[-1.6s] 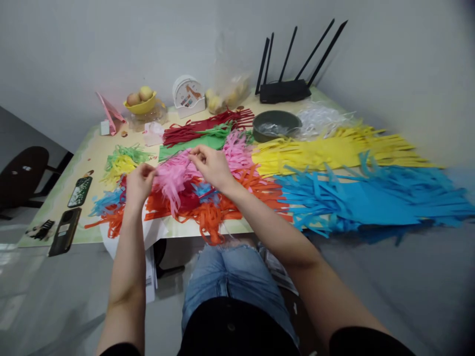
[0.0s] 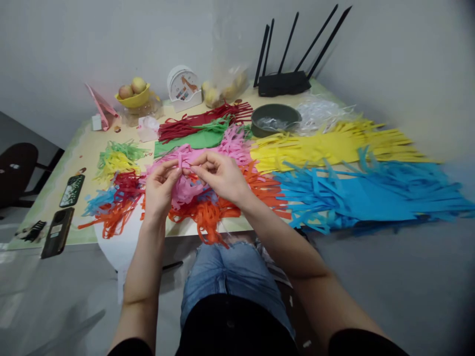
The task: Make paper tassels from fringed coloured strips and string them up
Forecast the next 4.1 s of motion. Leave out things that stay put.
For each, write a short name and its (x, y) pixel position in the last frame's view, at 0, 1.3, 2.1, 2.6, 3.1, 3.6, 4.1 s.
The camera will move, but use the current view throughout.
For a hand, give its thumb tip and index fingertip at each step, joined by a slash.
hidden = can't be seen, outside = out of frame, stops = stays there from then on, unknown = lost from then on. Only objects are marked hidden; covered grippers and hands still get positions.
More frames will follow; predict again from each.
pink paper tassel: (183, 183) (176, 195) stops
yellow paper tassel: (117, 163) (117, 163) (101, 171) (137, 184) (133, 184) (149, 196) (167, 196)
needle with thin white string: (190, 168) (230, 139) (211, 148) (197, 149) (184, 150) (171, 152) (177, 165)
left hand: (184, 169)/(181, 162) (171, 172)/(174, 173) (90, 162)/(88, 156) (141, 180)/(143, 178) (119, 186)/(123, 186) (157, 173)/(157, 167) (169, 179)/(163, 180)
right hand: (189, 169)/(191, 170) (226, 135)/(233, 138) (210, 148)/(216, 148) (144, 168)/(144, 165) (153, 166)/(153, 169) (173, 161)/(165, 159) (179, 171)/(177, 171)

